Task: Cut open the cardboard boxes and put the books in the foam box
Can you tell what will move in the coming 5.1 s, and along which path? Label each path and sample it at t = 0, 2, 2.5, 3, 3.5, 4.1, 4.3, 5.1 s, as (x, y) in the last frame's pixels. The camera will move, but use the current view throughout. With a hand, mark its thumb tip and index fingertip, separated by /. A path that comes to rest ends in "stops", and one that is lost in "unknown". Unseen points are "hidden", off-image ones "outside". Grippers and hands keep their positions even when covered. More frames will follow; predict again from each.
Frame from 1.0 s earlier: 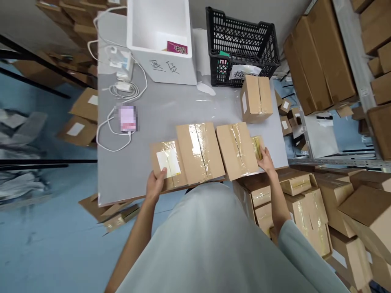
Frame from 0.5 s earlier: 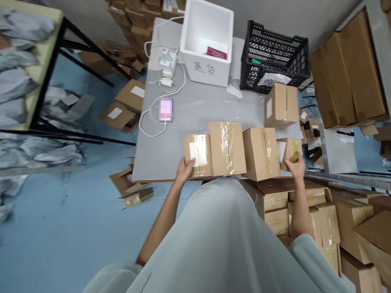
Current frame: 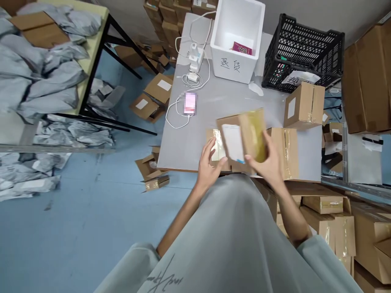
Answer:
small flat cardboard box with yellow tape: (243, 141) (204, 103) (210, 88) (220, 66) (244, 146) (233, 156) (234, 156) (234, 153)
taped cardboard box with white label on top: (216, 146) (225, 108) (228, 96) stops
large taped cardboard box: hidden (253, 106) (255, 98) (258, 97) stops
medium taped cardboard box: (285, 153) (281, 116) (284, 103) stops
left hand: (224, 158)/(213, 139) (208, 107)/(201, 106) unknown
right hand: (246, 158)/(264, 131) (290, 128)/(285, 129) (286, 118)/(284, 120) (286, 119)/(292, 119) (258, 157)/(261, 141) (243, 164)/(245, 156) (243, 166)/(246, 153) (250, 155)/(248, 154)

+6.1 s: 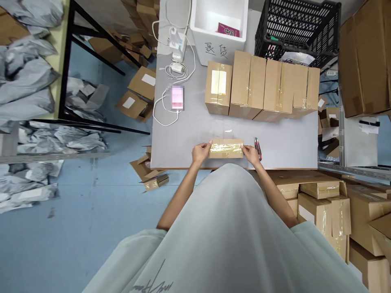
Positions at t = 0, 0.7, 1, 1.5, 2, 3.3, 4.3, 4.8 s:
small flat cardboard box with yellow tape: (226, 149) (226, 149) (227, 144) (226, 146) (235, 142) (225, 144) stops
small taped cardboard box with side label: (306, 90) (306, 90) (306, 90) (306, 90) (306, 90) (306, 90) (306, 90) (314, 88)
left hand: (211, 142)/(210, 149) (213, 158)/(211, 149) (211, 147)/(210, 144) (213, 143)/(211, 142) (214, 139)/(216, 142) (214, 146)/(213, 149) (210, 104)/(198, 99) (222, 98)/(214, 97)
right hand: (239, 146)/(239, 148) (239, 157)/(238, 151) (243, 147)/(244, 143) (240, 143)/(240, 140) (253, 137)/(252, 137) (231, 158)/(236, 147) (275, 121)/(281, 121) (282, 109)/(293, 112)

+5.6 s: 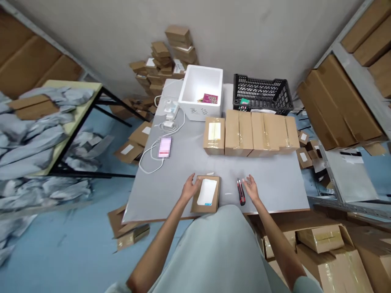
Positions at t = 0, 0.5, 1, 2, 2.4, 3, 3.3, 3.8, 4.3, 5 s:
small flat cardboard box with yellow tape: (206, 194) (208, 193) (210, 183) (218, 199) (217, 196) (212, 198) (211, 199) (210, 200) (213, 197) (216, 196)
red and black utility knife: (241, 192) (241, 192) (241, 192) (247, 189) (235, 192) (212, 198) (209, 203) (202, 204) (208, 199) (242, 195)
left hand: (201, 176)/(197, 172) (203, 197)/(201, 189) (200, 196)/(203, 185) (212, 207)/(220, 201) (206, 209)/(204, 185) (200, 206)/(202, 187) (198, 207)/(202, 189) (198, 207)/(202, 189) (198, 206)/(201, 188) (201, 204)/(202, 187)
right hand: (243, 178)/(248, 173) (213, 197)/(216, 186) (219, 196)/(221, 195) (244, 195)/(249, 190) unknown

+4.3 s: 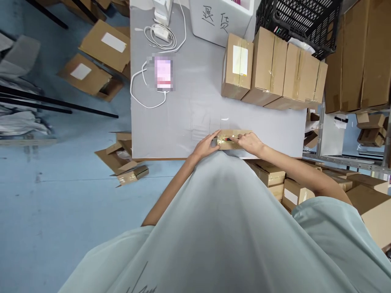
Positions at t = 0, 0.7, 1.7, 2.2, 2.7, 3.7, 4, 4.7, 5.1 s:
small flat cardboard box with yellow tape: (234, 139) (234, 139) (234, 139) (234, 139) (234, 139) (236, 140) (236, 140) (255, 128) (241, 129)
red and black utility knife: (233, 139) (272, 137) (236, 139) (236, 139) (233, 139) (269, 139) (277, 135) (279, 140) (251, 141)
left hand: (219, 146)/(220, 129) (221, 145)/(219, 129) (222, 145)/(219, 130) (222, 144)/(218, 129) (223, 145)/(217, 130) (224, 145)/(219, 131) (222, 146)/(222, 130) (245, 143)/(244, 116) (233, 135)/(224, 122)
right hand: (243, 140)/(231, 136) (271, 142)/(263, 135) (237, 143)/(233, 140) (238, 142)/(234, 139) (240, 140)/(233, 140) (271, 141)/(266, 138) (276, 140)/(271, 138) (276, 145)/(270, 144) (250, 145)/(246, 141)

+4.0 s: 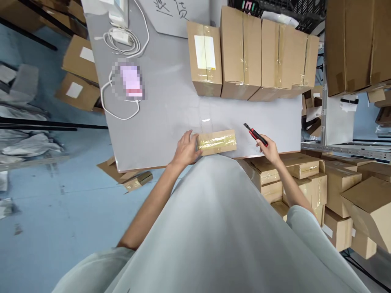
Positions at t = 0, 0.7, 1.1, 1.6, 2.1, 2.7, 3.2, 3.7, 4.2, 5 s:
small flat cardboard box with yellow tape: (217, 142) (232, 128) (217, 131) (214, 129) (217, 131) (216, 130) (216, 131) stops
red and black utility knife: (256, 135) (256, 141) (224, 145) (214, 147) (210, 143) (208, 142) (204, 144) (212, 154) (223, 135) (210, 146)
left hand: (202, 151)/(200, 134) (223, 146)/(215, 117) (206, 140)/(198, 125) (201, 127)/(199, 125) (203, 126)/(202, 125) (198, 128)/(200, 126) (197, 129)/(200, 126) (199, 130)/(201, 127) stops
right hand: (257, 139)/(255, 136) (255, 146)/(253, 144) (224, 150)/(224, 144) (215, 153)/(215, 144) (213, 151)/(213, 139) (213, 150)/(210, 138) (211, 154)/(210, 141) (219, 166)/(217, 153) (224, 141)/(226, 131) (215, 155)/(213, 142)

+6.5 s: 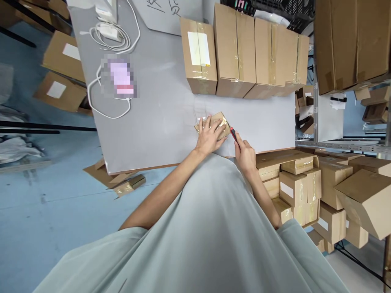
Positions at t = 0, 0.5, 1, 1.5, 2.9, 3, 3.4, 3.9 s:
small flat cardboard box with yellow tape: (214, 127) (213, 127) (215, 129) (215, 130) (208, 140) stops
red and black utility knife: (233, 133) (229, 126) (231, 127) (239, 143) (206, 145) (204, 145) (204, 144) (198, 144)
left hand: (226, 138)/(228, 126) (227, 137)/(228, 126) (227, 139)/(229, 128) (225, 140)/(226, 129) (194, 157)/(188, 132) stops
right hand: (236, 143)/(236, 132) (233, 138)/(231, 124) (237, 142)/(233, 128) (243, 153)/(243, 141) (208, 148)/(207, 143) (206, 147)/(206, 142) (205, 147)/(207, 142) (204, 145)/(203, 142)

